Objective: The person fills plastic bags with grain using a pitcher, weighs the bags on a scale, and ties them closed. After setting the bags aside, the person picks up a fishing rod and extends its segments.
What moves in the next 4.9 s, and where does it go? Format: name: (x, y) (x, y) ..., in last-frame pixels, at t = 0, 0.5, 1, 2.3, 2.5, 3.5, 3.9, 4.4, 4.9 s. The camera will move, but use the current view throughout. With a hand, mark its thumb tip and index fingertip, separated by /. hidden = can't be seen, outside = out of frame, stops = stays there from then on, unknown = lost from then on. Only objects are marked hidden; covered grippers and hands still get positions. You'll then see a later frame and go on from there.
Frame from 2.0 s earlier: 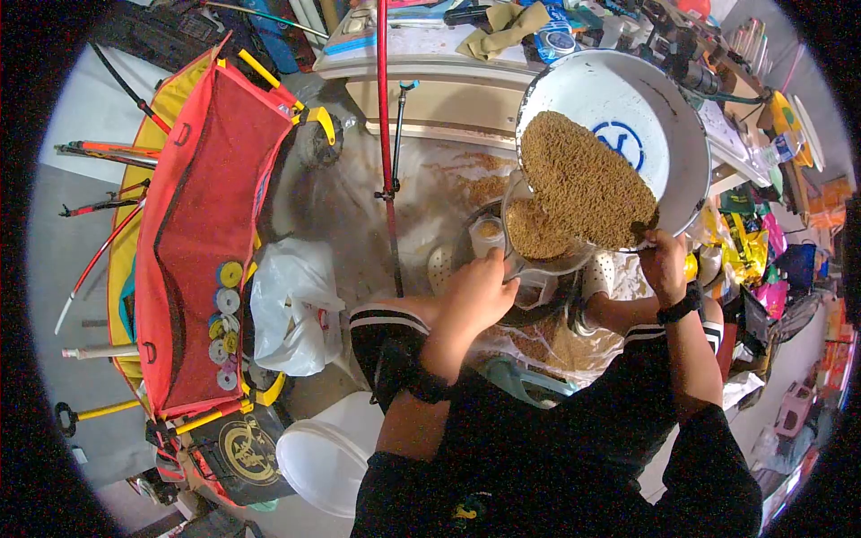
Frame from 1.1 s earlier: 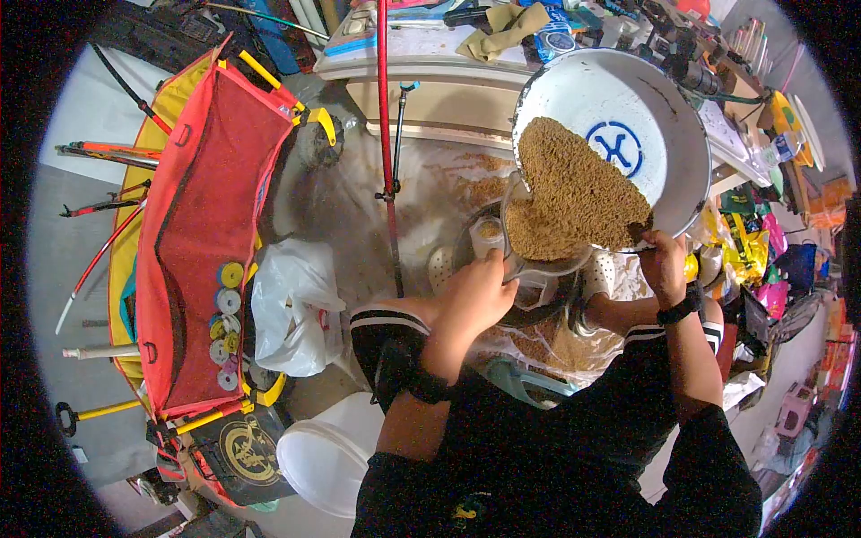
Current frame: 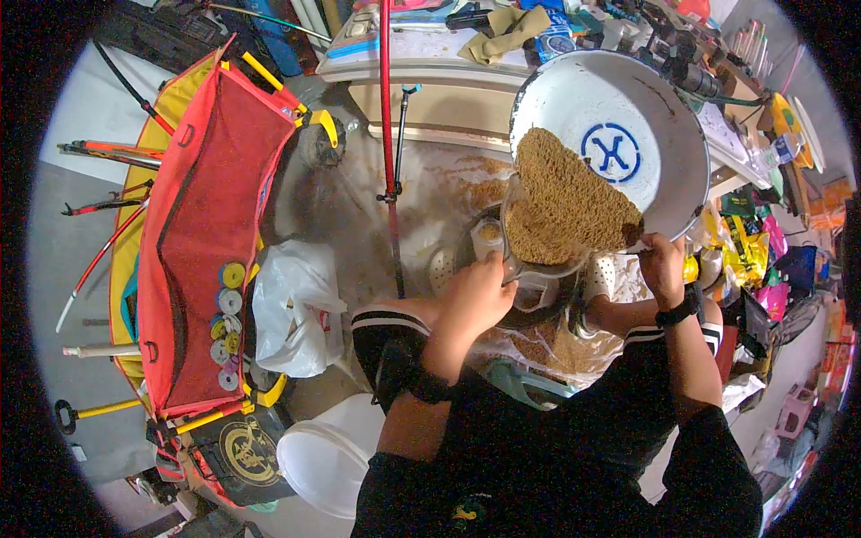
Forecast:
white enamel scale pan with blue logo: (609, 149) (607, 150) (594, 165) (638, 179) (652, 146) outside hidden hidden hidden
clear plastic pitcher: (545, 234) (545, 237) (546, 236) (528, 265) (534, 279) (531, 261) (529, 257) (621, 208) (709, 170)
left hand: (512, 282)/(496, 269) (511, 282)/(496, 267) (513, 284)/(496, 271) (485, 334)/(468, 319) (492, 341)/(475, 326) (496, 323)/(480, 309) (493, 319)/(478, 307) (583, 300)/(566, 281) (555, 251)/(552, 247)
right hand: (646, 243)/(653, 224) (644, 241)/(645, 220) (634, 249)/(637, 227) (659, 224)/(658, 204) (694, 206)/(682, 192) (726, 20)/(705, 19) (711, 113)/(696, 109) (601, 287)/(579, 301) (694, 226)/(677, 233)

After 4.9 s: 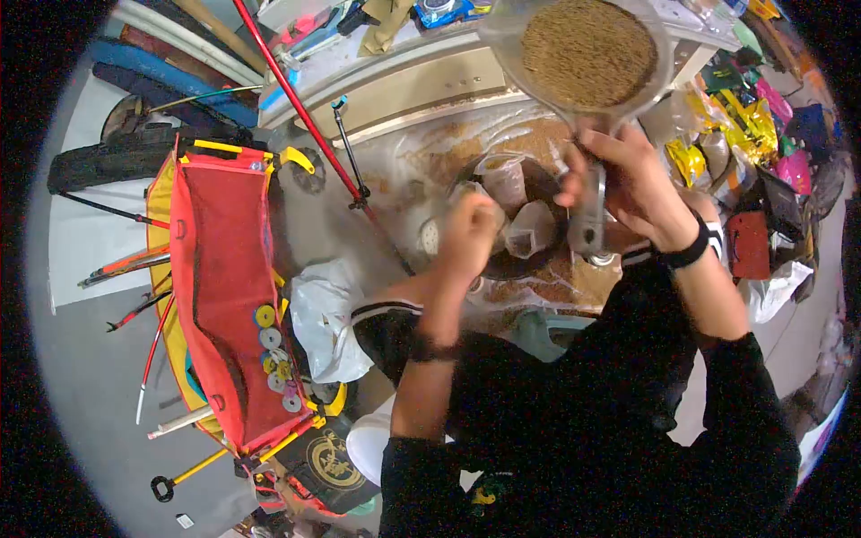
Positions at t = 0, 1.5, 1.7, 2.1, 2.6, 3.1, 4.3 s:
clear plastic pitcher: (581, 54) (535, 96) (522, 131) (515, 130) (517, 128) (521, 137) (520, 152)
small clear plastic bag: (530, 230) (497, 211) (487, 219) (491, 202) stops
left hand: (483, 205)/(487, 200) (474, 213)/(469, 224) (465, 210)/(460, 224) (465, 194)/(459, 208) (462, 191)/(463, 198) (465, 187)/(463, 200) (469, 186)/(470, 198)
right hand: (589, 128)/(574, 144) (576, 174)/(588, 196) (564, 197)/(582, 214) (557, 199)/(571, 211) (560, 199)/(566, 204) (566, 211)/(571, 212) (568, 223)/(573, 214)

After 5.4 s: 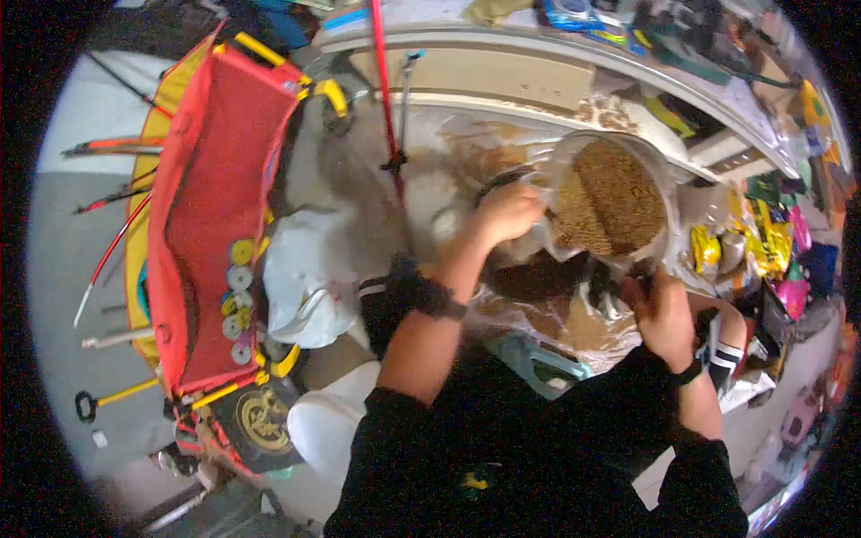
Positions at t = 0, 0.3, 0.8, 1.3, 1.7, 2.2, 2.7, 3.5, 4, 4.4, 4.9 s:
right hand: (633, 284)/(638, 274) (629, 284)/(631, 275) (629, 283)/(639, 277) (628, 285)/(643, 281) (630, 287)/(646, 284) (632, 292)/(643, 280) (625, 287)/(641, 283) (623, 283)/(637, 277) (631, 289)/(635, 265) (633, 284)/(635, 254) (625, 293)/(633, 267)

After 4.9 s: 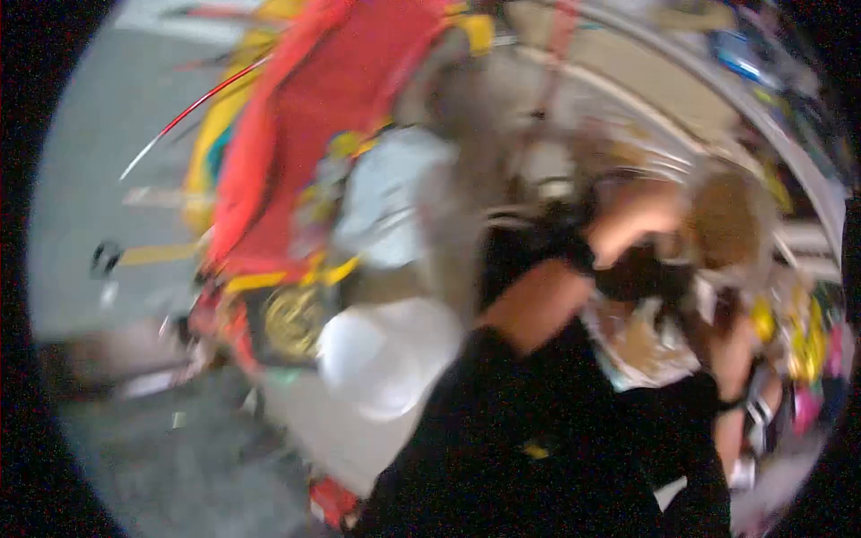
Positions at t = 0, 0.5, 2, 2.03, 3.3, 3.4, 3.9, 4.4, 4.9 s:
clear plastic pitcher: (727, 219) (726, 220) (726, 222) (726, 222) (765, 221) (737, 220) (745, 201) (757, 200) (759, 200)
small clear plastic bag: (678, 242) (676, 243) (675, 244) (675, 244) (678, 247) (677, 248) (682, 248) (688, 255) (686, 259)
left hand: (673, 219)/(672, 224) (662, 216)/(655, 221) (668, 208)/(655, 210) (667, 208)/(654, 211) (667, 212)/(658, 214) (666, 213)/(655, 216) (674, 215)/(657, 219) (669, 227)/(653, 229) (665, 237)/(656, 236)
right hand: (712, 320)/(726, 299) (720, 304)/(727, 303) (716, 309)/(730, 302) (715, 310)/(729, 304) (722, 261)/(724, 259) (705, 264)/(706, 263) (697, 263)/(707, 263) (714, 274)/(720, 268) (715, 273)/(721, 268)

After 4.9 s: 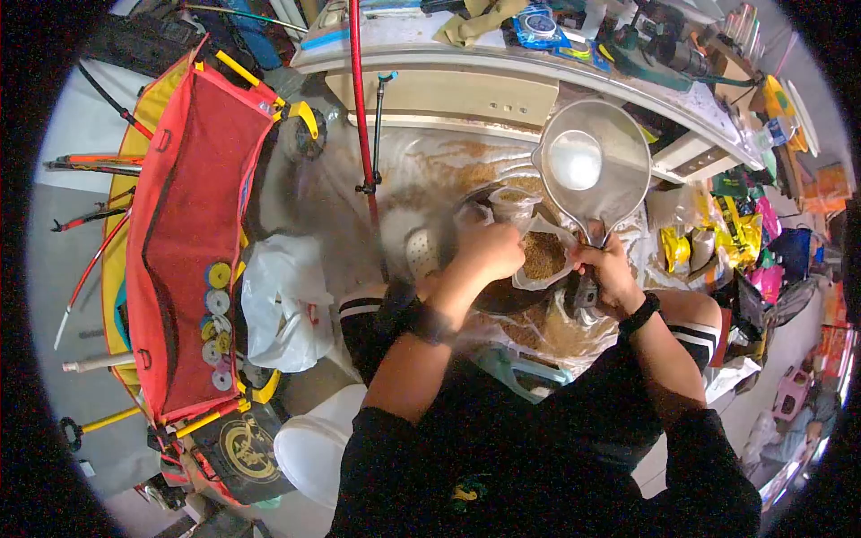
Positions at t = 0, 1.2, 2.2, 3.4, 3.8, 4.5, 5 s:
clear plastic pitcher: (595, 161) (614, 158) (600, 157) (701, 146) (713, 153) (711, 155) (705, 153)
small clear plastic bag: (543, 256) (552, 242) (536, 237) (551, 236) (566, 237) (573, 256) (557, 264)
left hand: (514, 247)/(507, 249) (522, 229)/(520, 227) (508, 216)/(508, 220) (528, 220)/(526, 225) (544, 232)/(546, 234) (562, 246)/(560, 238) (540, 253)/(533, 245)
right hand: (577, 254)/(581, 246) (586, 247)/(592, 234) (610, 238)/(604, 244) (670, 217)/(673, 211) (686, 220)/(687, 215) (683, 227)/(685, 221) (677, 226)/(678, 220)

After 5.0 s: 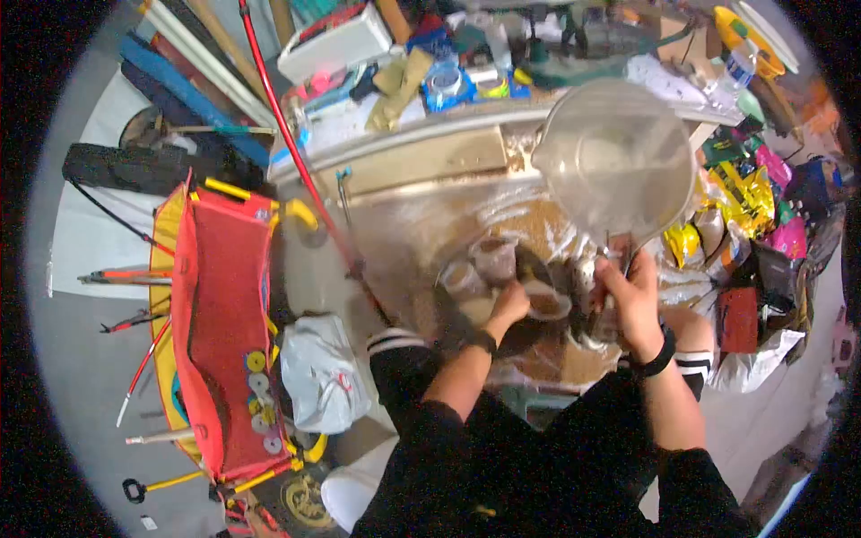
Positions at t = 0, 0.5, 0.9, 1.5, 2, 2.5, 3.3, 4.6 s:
clear plastic pitcher: (618, 161) (569, 181) (521, 194) (476, 205) (479, 210) (474, 215) (475, 218) (471, 224)
small clear plastic bag: (543, 301) (549, 313) (529, 325) (509, 323) (512, 325) (511, 327) stops
left hand: (523, 295)/(517, 288) (540, 308)/(546, 297) (518, 306)/(523, 293) (500, 299)/(503, 281) (500, 303)/(503, 284) (501, 302)/(504, 288) (499, 307)/(503, 288) (494, 310)/(499, 302)
right hand: (597, 261)/(604, 251) (570, 275)/(577, 269) (530, 287)/(540, 273) (497, 291)/(503, 270) (503, 294)/(510, 270) (498, 298)/(506, 272) (501, 299)/(512, 274) (498, 304)/(506, 280)

